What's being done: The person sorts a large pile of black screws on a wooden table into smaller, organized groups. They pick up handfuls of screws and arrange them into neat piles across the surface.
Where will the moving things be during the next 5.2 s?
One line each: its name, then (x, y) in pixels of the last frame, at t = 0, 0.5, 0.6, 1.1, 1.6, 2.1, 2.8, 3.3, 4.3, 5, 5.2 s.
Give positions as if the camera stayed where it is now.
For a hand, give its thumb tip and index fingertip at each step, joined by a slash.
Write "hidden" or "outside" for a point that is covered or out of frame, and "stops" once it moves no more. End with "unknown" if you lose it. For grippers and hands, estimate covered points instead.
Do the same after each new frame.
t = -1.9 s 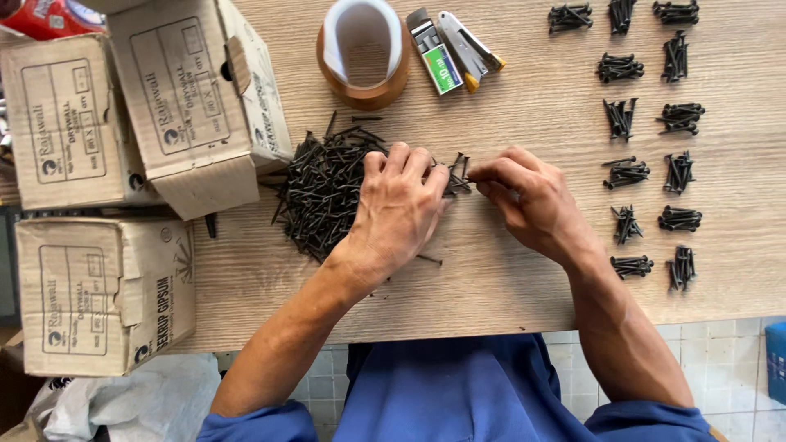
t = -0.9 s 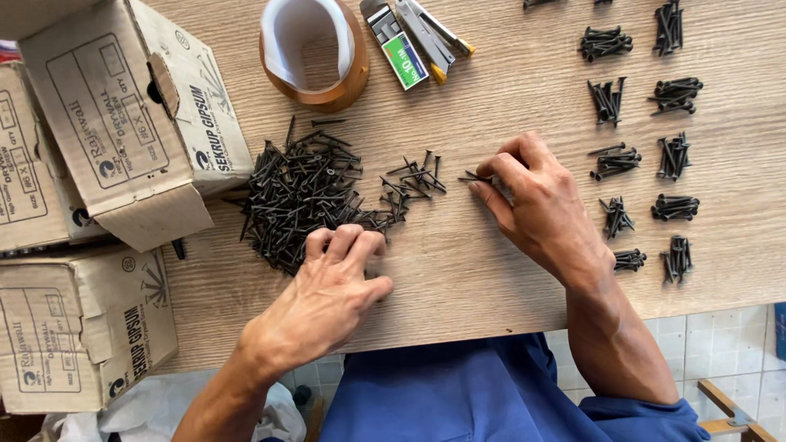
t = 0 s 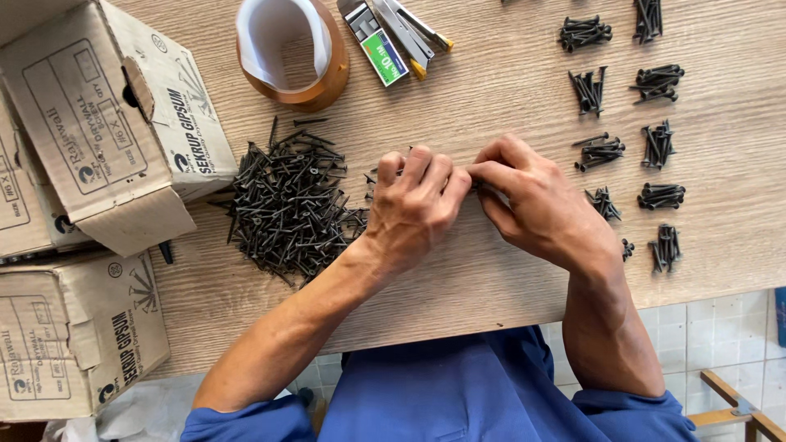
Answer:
small bunch of black screws: (481, 183) (468, 164) (468, 163) hidden hidden hidden (465, 169) (471, 166) hidden hidden (470, 155)
left hand: (450, 168)/(453, 180) (396, 147)/(378, 143) (398, 159)/(386, 151) (388, 176)/(391, 167) (383, 185)/(377, 176) (383, 184)/(377, 177) (433, 205)/(441, 191) (407, 184)/(406, 183) (363, 182)/(351, 172) (363, 184)/(355, 172) (363, 183)/(358, 172)
right hand: (485, 193)/(471, 183) (474, 165)/(473, 157) (473, 170)/(471, 153) (417, 186)/(422, 165) (416, 184)/(423, 182) (433, 174)/(429, 174) (466, 185)/(476, 175) (469, 173)/(474, 158) (462, 140)/(418, 125) (428, 120)/(419, 118) (477, 130)/(467, 117)

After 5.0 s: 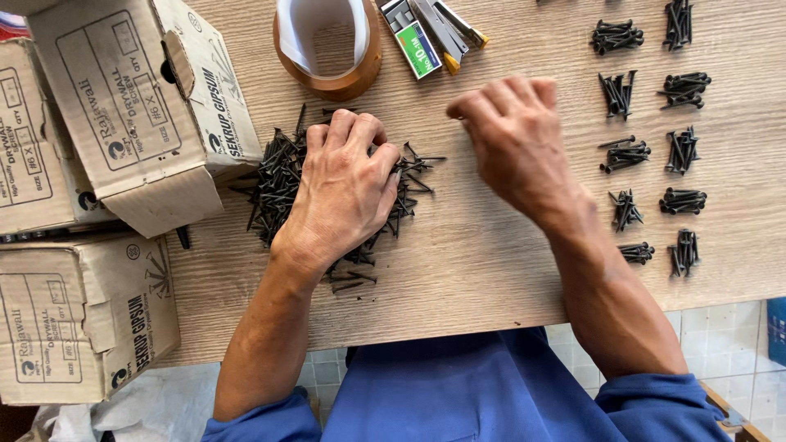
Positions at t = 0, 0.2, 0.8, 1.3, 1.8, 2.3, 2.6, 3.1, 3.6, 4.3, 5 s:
left hand: (392, 175)/(385, 162) (392, 174)/(388, 162) (392, 178)/(392, 163) (389, 179)/(399, 157) (388, 180)/(388, 164) (381, 171)/(379, 166) (360, 180)/(386, 165) (403, 160)/(390, 130) (373, 134)/(387, 131) (441, 160)/(441, 148) (435, 166)/(419, 136)
right hand: (461, 113)/(452, 111) (509, 126)/(500, 112) (512, 121)/(497, 118) (421, 161)/(423, 150) (446, 152)/(446, 125) (415, 187)/(418, 167) (413, 176)/(421, 181) (448, 161)/(451, 164) (461, 148)/(452, 152) (449, 169)/(449, 160) (461, 140)/(464, 141)

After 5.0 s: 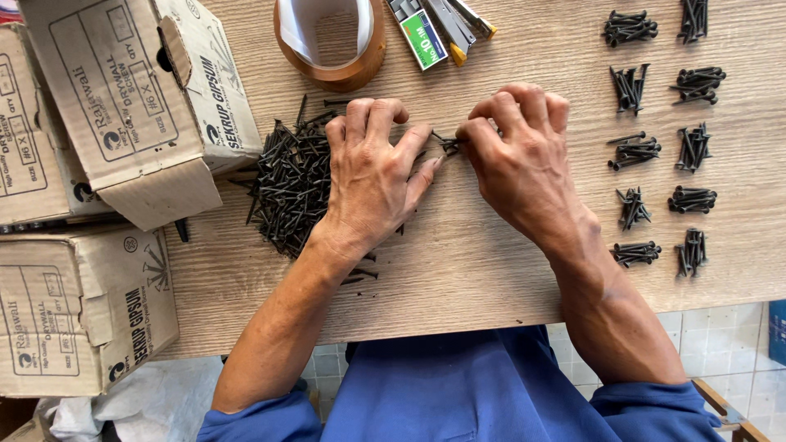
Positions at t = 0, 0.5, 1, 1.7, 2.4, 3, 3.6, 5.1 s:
small bunch of black screws: hidden hidden hidden (507, 150) (549, 57) (568, 21) (574, 34) (574, 34)
small bunch of black screws: (636, 253) (636, 253) (636, 253) (636, 253) (636, 253) (636, 253) (636, 253) (669, 260)
left hand: (438, 160)/(421, 129) (417, 162)/(408, 143) (388, 153)/(398, 142) (411, 173)/(429, 150) (409, 175)/(425, 150) (409, 171)/(421, 146) (409, 165)/(428, 144) (633, 252)/(631, 254)
right hand: (464, 134)/(468, 135) (437, 151)/(451, 142) (440, 164)/(450, 155) (508, 165)/(508, 161) (558, 52)/(567, 73) (564, 26)/(577, 29) (664, 79)/(673, 80) (643, 271)/(652, 251)

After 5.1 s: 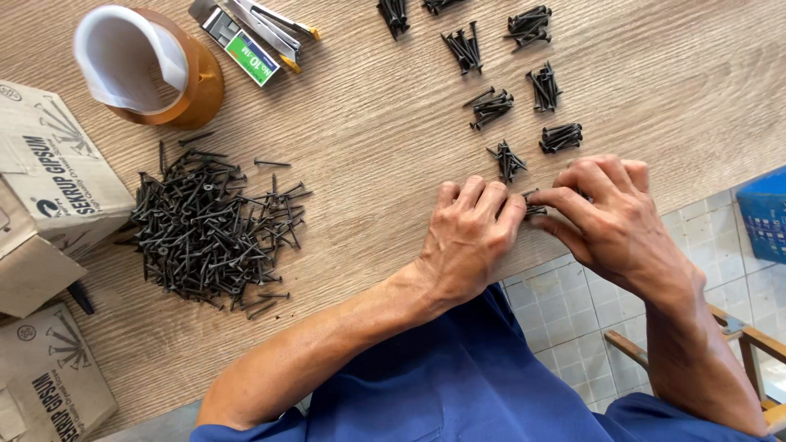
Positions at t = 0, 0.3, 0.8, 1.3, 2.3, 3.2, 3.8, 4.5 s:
small bunch of black screws: hidden hidden hidden hidden (308, 169) (305, 172) (292, 175) (306, 179)
small bunch of black screws: (533, 206) (533, 208) (529, 208) (513, 210) (474, 217) stops
left hand: (510, 207)/(510, 209) (509, 209)/(512, 204) (506, 209)/(512, 204) (387, 193)/(375, 167) (278, 202)/(277, 178) (299, 188)/(290, 166) (292, 190)/(287, 161) (306, 197)/(295, 156)
right hand: (531, 221)/(533, 200) (531, 219)/(528, 192) (531, 218)/(530, 193) (391, 212)/(395, 182) (330, 176)/(314, 157) (324, 171)/(316, 162) (304, 191)/(299, 161) (328, 187)/(303, 159)

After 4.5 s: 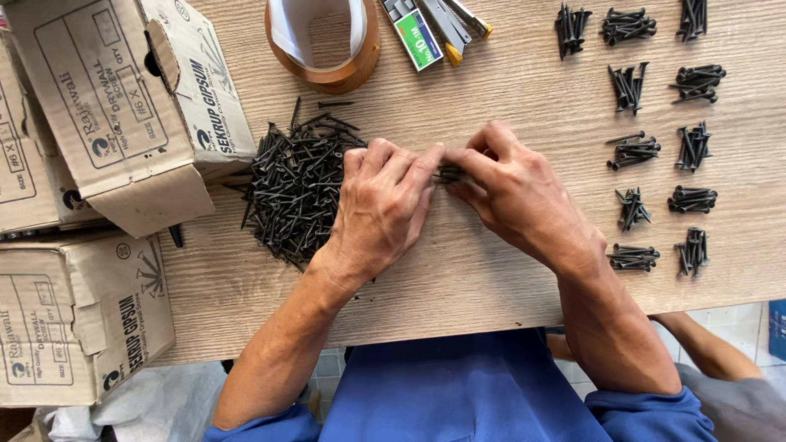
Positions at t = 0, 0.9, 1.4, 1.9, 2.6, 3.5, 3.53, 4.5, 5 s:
small bunch of black screws: (450, 173) (475, 155) stops
left hand: (428, 188)/(439, 146) (384, 155)/(389, 132) (377, 208)/(394, 190) (407, 242)/(415, 194) (408, 268)/(399, 216) (448, 240)/(433, 210) (448, 240)/(433, 210) (441, 223)/(437, 209) (438, 219)/(455, 178)
right hand: (454, 184)/(441, 150) (474, 167)/(472, 136) (413, 204)/(410, 207) (463, 224)/(438, 189) (450, 229)/(459, 203) (460, 222)/(481, 211) (461, 224)/(482, 212) (472, 213)/(471, 202) (459, 211)/(462, 197)

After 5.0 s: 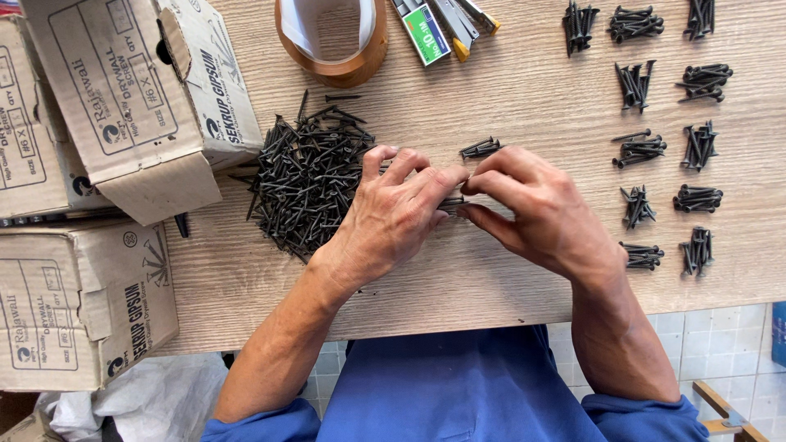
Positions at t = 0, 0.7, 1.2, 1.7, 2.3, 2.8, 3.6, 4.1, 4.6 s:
small bunch of black screws: (481, 149) (478, 162) (468, 173) (503, 170) (567, 85) (574, 86) stops
small bunch of black screws: (642, 255) (642, 255) (642, 255) (642, 255) (642, 255) (642, 255) (655, 255) (665, 265) (666, 262)
left hand: (444, 214)/(461, 172) (445, 195)/(444, 170) (458, 191)/(443, 170) (480, 173)/(481, 173) (559, 97)/(542, 81) (547, 107)/(551, 60) (619, 308)/(642, 248) (622, 281)/(638, 247) (624, 277)/(633, 252)
right hand: (465, 205)/(468, 191) (485, 178)/(491, 153) (477, 184)/(473, 156) (513, 177)/(511, 161) (590, 84)/(581, 55) (603, 212)/(597, 192) (653, 295)/(648, 293) (654, 286)/(670, 247) (666, 269)/(668, 248)

